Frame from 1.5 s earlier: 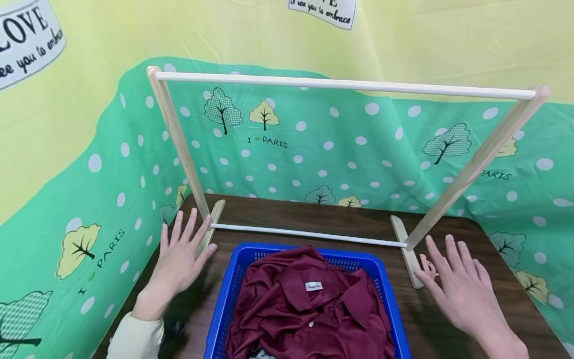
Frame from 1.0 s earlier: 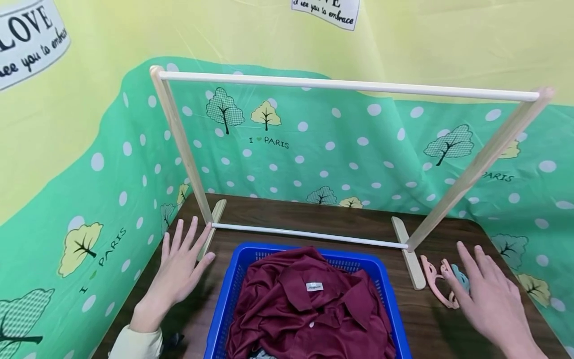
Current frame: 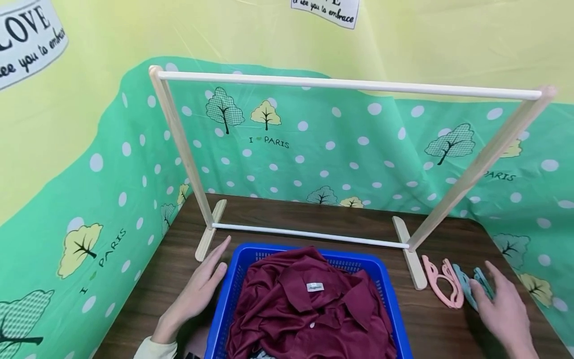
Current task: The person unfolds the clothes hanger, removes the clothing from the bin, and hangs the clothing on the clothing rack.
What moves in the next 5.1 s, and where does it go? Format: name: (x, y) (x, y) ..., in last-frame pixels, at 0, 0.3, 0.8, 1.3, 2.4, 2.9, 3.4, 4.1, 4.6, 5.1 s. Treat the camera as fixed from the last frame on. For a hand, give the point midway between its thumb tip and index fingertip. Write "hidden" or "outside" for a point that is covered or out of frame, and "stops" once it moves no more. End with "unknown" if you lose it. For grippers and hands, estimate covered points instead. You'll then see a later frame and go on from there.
blue folding clothes hanger: (470, 290) (470, 290) (470, 290) (477, 296) (484, 299) (491, 299) (500, 298) (450, 270) (406, 255) (374, 252)
left hand: (235, 251) (237, 254) (238, 254) (238, 255) (238, 255) (239, 255) (238, 255) (234, 243) (263, 231) (303, 233)
right hand: (495, 271) (497, 278) (503, 282) (509, 291) (523, 301) unknown

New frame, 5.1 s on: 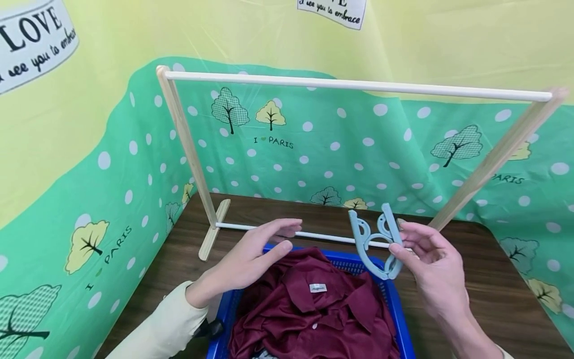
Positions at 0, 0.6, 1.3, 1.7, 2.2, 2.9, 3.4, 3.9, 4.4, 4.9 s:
blue folding clothes hanger: (378, 253) (352, 263) (337, 279) (338, 283) (333, 282) (325, 267) (322, 254) (319, 248) (320, 251) (326, 259)
left hand: (306, 233) (328, 237) (329, 246) (335, 252) (327, 245) (298, 225) (279, 217) (267, 222) (267, 232) (277, 249)
right hand: (406, 234) (380, 247) (362, 250) (362, 238) (366, 243) (389, 245) (395, 251) (394, 258) (396, 264) (404, 266)

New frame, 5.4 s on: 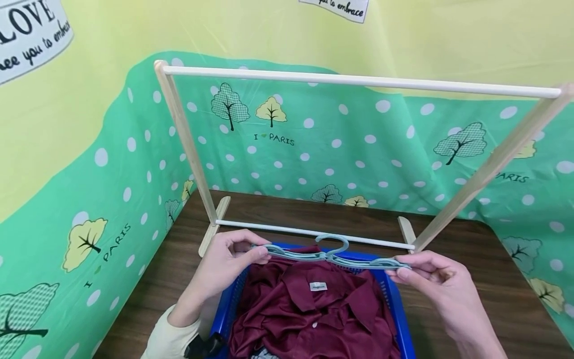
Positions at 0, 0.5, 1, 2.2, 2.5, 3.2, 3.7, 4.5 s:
blue folding clothes hanger: (328, 256) (330, 248) (334, 245) (327, 256) (329, 252) (319, 274) (318, 278) (335, 258)
left hand: (276, 250) (278, 250) (283, 260) (294, 265) (287, 254) (292, 263) (294, 272) (259, 242)
right hand: (408, 268) (413, 269) (409, 272) (404, 277) (406, 275) (402, 285) (401, 286) (418, 275)

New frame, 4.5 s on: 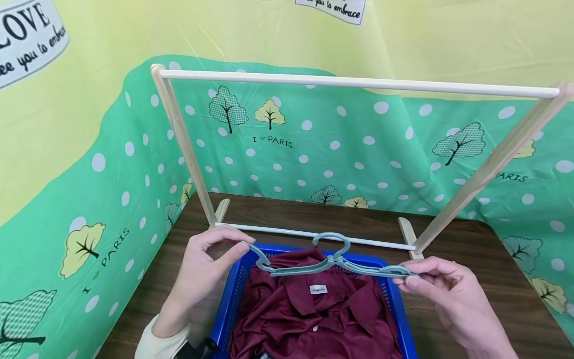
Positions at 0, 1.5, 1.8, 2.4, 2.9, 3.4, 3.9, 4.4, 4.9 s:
blue folding clothes hanger: (335, 260) (369, 231) (369, 228) (359, 231) (343, 245) (339, 250) (340, 251) (347, 263) (341, 257)
left hand: (258, 245) (248, 249) (251, 251) (256, 245) (275, 259) (283, 267) (284, 267) (288, 273) (284, 269)
right hand: (418, 277) (447, 255) (447, 255) (437, 259) (422, 271) (418, 273) (420, 272) (412, 275) (423, 267)

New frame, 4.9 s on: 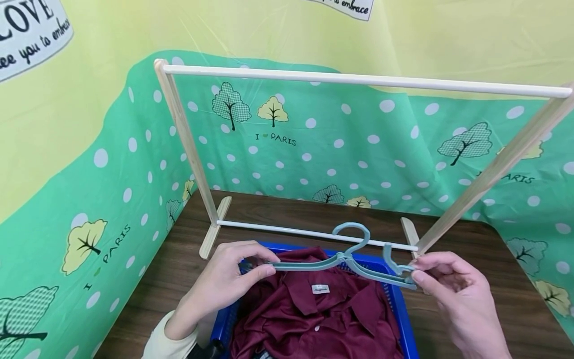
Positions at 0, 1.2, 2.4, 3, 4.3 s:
blue folding clothes hanger: (344, 257) (352, 281) (340, 268) (325, 245) (312, 220)
left hand: (287, 269) (291, 280) (283, 270) (266, 253) (257, 239)
right hand: (427, 268) (437, 277) (450, 268) (476, 259) (459, 251)

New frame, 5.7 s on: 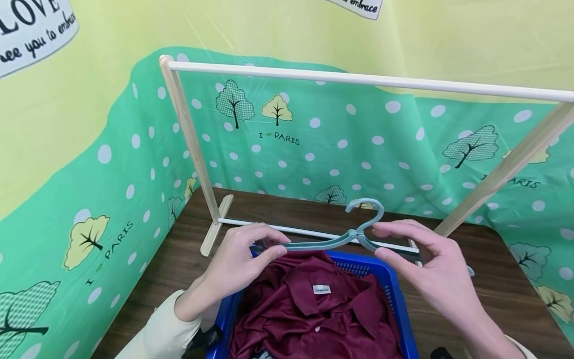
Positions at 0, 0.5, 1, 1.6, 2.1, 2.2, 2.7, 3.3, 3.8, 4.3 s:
blue folding clothes hanger: (356, 234) (362, 242) (393, 245) (469, 263) (473, 275) (473, 274) (459, 279) (439, 282) (421, 283) (377, 280)
left hand: (297, 248) (304, 253) (299, 250) (296, 263) (313, 279) (316, 285) (310, 284) (312, 273) (316, 273) (328, 274)
right hand: (385, 241) (371, 245) (403, 248) (481, 265) (490, 275) (488, 275) (474, 277) (452, 279) (437, 280) (391, 277)

